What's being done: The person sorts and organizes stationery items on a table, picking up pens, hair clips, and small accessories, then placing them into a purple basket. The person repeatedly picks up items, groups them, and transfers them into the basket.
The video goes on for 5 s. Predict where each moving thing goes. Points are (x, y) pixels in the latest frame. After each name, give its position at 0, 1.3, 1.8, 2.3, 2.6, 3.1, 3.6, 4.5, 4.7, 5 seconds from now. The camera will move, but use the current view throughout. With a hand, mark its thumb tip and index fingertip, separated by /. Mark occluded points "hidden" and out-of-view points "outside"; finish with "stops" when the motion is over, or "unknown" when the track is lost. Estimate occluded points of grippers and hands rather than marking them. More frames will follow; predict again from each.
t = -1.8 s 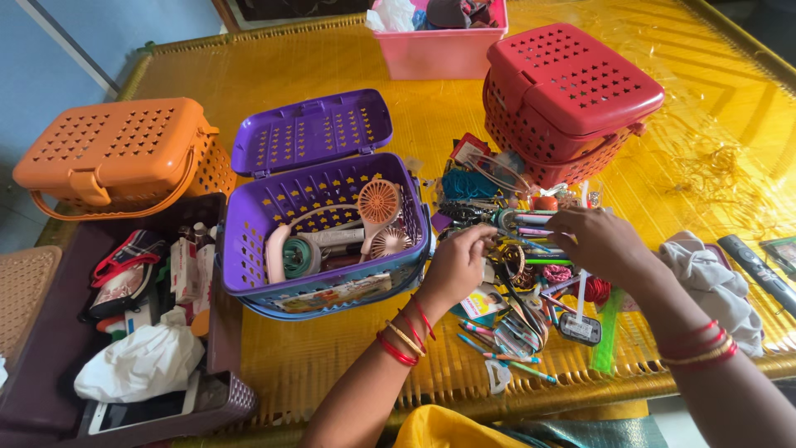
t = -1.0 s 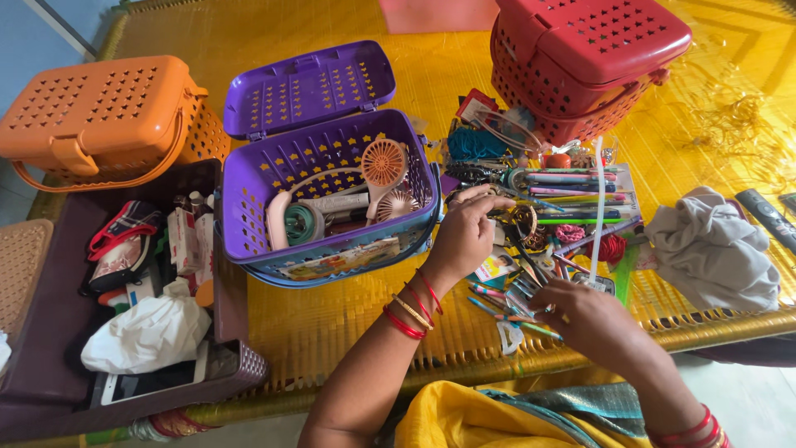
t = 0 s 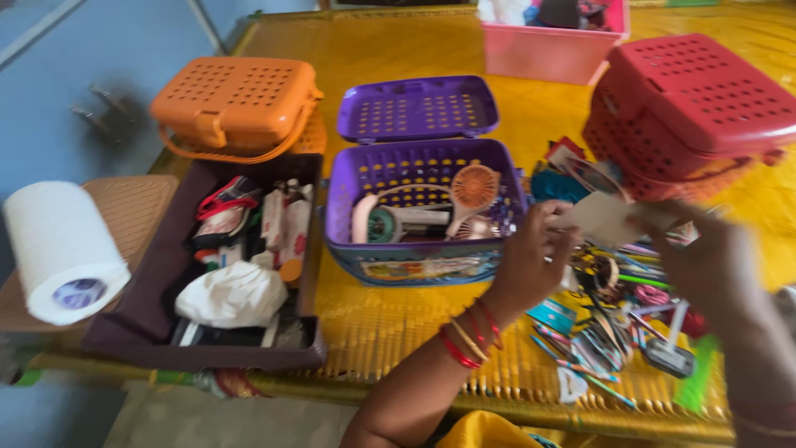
white paper card: (599, 218) (420, 229) stops
left hand: (576, 233)/(568, 208) (559, 269)/(569, 246) (573, 281)/(579, 259) (564, 277)/(579, 262) (573, 275)/(589, 256) unknown
right hand: (641, 222)/(642, 209) (492, 176)/(459, 163) (634, 286)/(621, 271) (566, 331)/(565, 307) (530, 320)/(532, 297) (452, 294)/(456, 274) (485, 207)/(492, 190) (428, 193)/(417, 184) (432, 203)/(422, 197) (435, 202)/(426, 203)

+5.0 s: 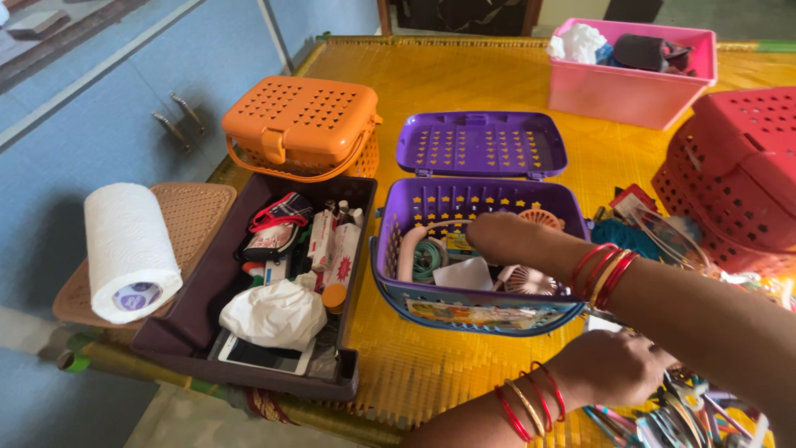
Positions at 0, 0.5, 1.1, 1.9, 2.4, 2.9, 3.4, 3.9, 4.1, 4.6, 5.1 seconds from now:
small yellow-green box: (456, 244) (479, 247) stops
bunch of assorted pens: hidden hidden hidden (693, 341) (665, 303) (670, 299) (670, 334) (651, 311) (653, 316) (648, 316) (646, 321)
left hand: (658, 372)/(677, 353) (625, 348)/(639, 343) (628, 337)/(657, 328) (693, 353)/(686, 315) (663, 324)/(667, 314) (668, 314)/(678, 300) (665, 326)/(688, 332) (655, 323)/(663, 331) stops
right hand: (487, 247)/(477, 247) (664, 264)/(649, 246) (776, 344)/(766, 335) (761, 330)/(748, 308) (652, 334)/(651, 329) (725, 313)/(730, 303) (705, 307)/(698, 295) (770, 315)/(756, 298) (748, 319)/(746, 290) (710, 322)/(710, 293) outside/(789, 290)

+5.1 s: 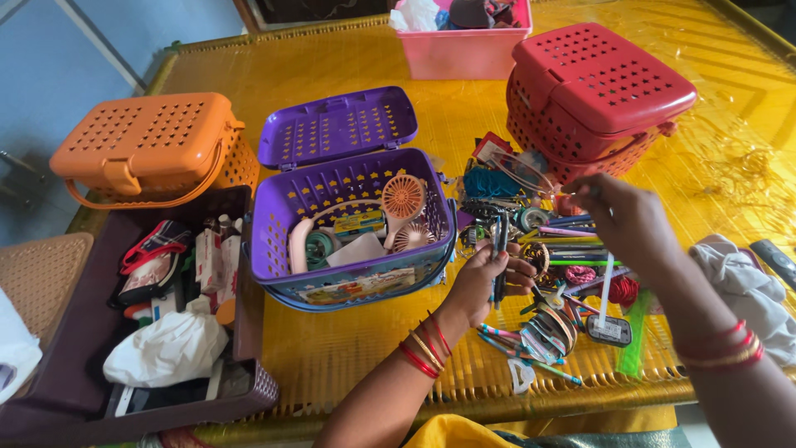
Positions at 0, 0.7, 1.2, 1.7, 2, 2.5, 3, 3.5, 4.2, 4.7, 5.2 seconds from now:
bunch of assorted pens: (500, 249) (488, 232) (520, 243) (518, 251) (486, 257) (531, 250) (524, 245) (540, 253) (507, 249) (500, 261) (499, 262)
long white translucent stick: (609, 264) (609, 264) (609, 264) (609, 264) (609, 264) (609, 264) (609, 264) (609, 264) (609, 264) (630, 248) (661, 237)
left hand: (502, 251)/(515, 250) (492, 242)/(511, 233) (527, 272)/(533, 240) (518, 270)/(524, 252) (502, 245)/(507, 257) (555, 247)/(555, 259) (553, 249)/(562, 246) (577, 275)/(562, 281) (527, 226)/(515, 254) (524, 238)/(512, 262) (515, 235)/(513, 258)
right hand: (585, 199)/(578, 192) (513, 311)/(497, 285) (501, 254)/(494, 239) (497, 260)/(489, 244) (513, 254)/(502, 230) (612, 263)/(555, 249) (563, 272)/(538, 256) (547, 310)/(531, 279) (534, 313)/(521, 280) (610, 264)/(626, 271) (676, 275)/(702, 277)

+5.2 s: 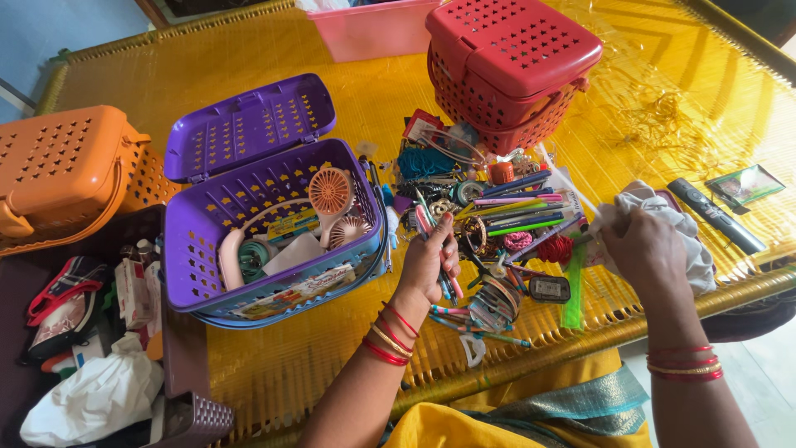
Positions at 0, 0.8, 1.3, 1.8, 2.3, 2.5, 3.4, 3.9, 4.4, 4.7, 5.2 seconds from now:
bunch of assorted pens: (434, 245) (440, 248) (450, 264) (440, 250) (439, 249) (438, 248) (443, 244) (437, 241) (439, 242) stops
long white translucent stick: (580, 197) (540, 187) stops
bright green pen: (525, 227) (525, 227) (525, 227) (525, 227) (524, 230) (536, 222) (451, 214) (437, 213) stops
left hand: (445, 216)/(447, 238) (450, 220)/(453, 239) (438, 218)/(465, 240) (459, 229)/(459, 238) (435, 217)/(454, 236) (437, 217)/(455, 232) (454, 226)/(460, 239) stops
right hand: (601, 229)/(624, 228) (584, 181)/(585, 190) (451, 210)/(465, 209) (532, 183)/(539, 178) (578, 227)/(573, 216) (594, 210)/(585, 201) (438, 188)/(445, 184) (544, 202)/(545, 187) (557, 224)/(567, 196) (556, 217)/(569, 203) (557, 233)/(562, 210)

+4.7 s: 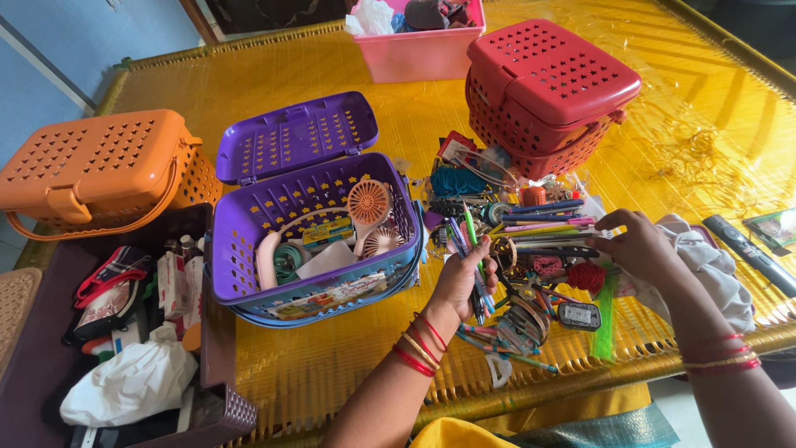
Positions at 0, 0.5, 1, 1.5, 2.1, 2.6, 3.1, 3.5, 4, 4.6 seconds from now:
bunch of assorted pens: (471, 259) (472, 263) (470, 259) (487, 268) (482, 269) (472, 262) (472, 255) (488, 260) (473, 262) (464, 259)
bright green pen: (471, 230) (473, 233) (471, 232) (496, 235) hidden hidden hidden hidden hidden hidden
left hand: (485, 237)/(486, 252) (485, 239)/(486, 254) (484, 239)/(484, 255) (497, 247)/(508, 262) (504, 257)/(504, 259) (493, 243)/(485, 254) (492, 252)/(484, 251) (514, 274)/(500, 269) (507, 260)/(492, 260) (480, 242)/(475, 254)
right hand: (588, 242)/(602, 229) (590, 258)/(595, 236) (610, 229)/(606, 224) (557, 235)/(543, 227) (485, 219)/(476, 213) (513, 276)/(510, 263) (500, 288)/(499, 278) (493, 306)/(493, 302) (478, 307)/(494, 294) (517, 285)/(518, 266)

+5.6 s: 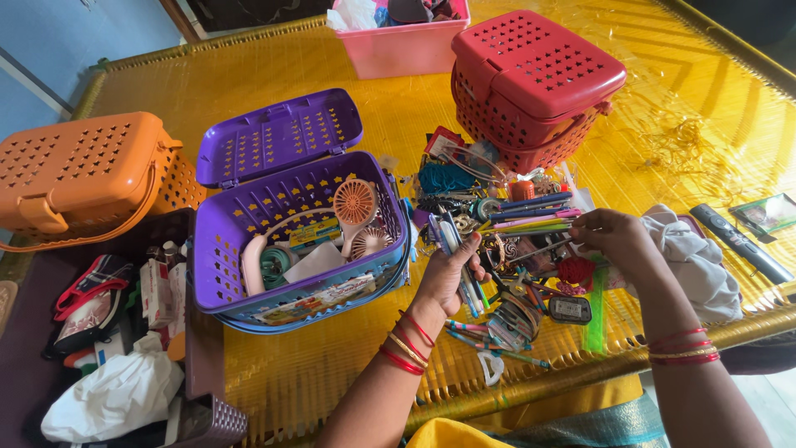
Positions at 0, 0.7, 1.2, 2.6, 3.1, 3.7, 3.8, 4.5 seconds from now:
bunch of assorted pens: (459, 258) (465, 262) (474, 266) (457, 258) (455, 257) (467, 263) (467, 264) (460, 260)
yellow and lime pens: (529, 228) (529, 228) (529, 228) (523, 225) (559, 217) (490, 260) (484, 262) (460, 248)
left hand: (474, 236)/(477, 244) (479, 242)/(496, 253) (484, 243)/(497, 262) (476, 248)/(473, 246) (471, 245)/(473, 244) (471, 240)/(496, 246) (472, 240)/(492, 247) (468, 238)/(468, 238)
right hand: (575, 231)/(574, 227) (557, 207)/(547, 199) (493, 211)/(490, 194) (557, 226)/(565, 218) (608, 191)/(603, 184) (488, 217)/(487, 212) (471, 219)/(471, 215) (561, 251)/(523, 234)

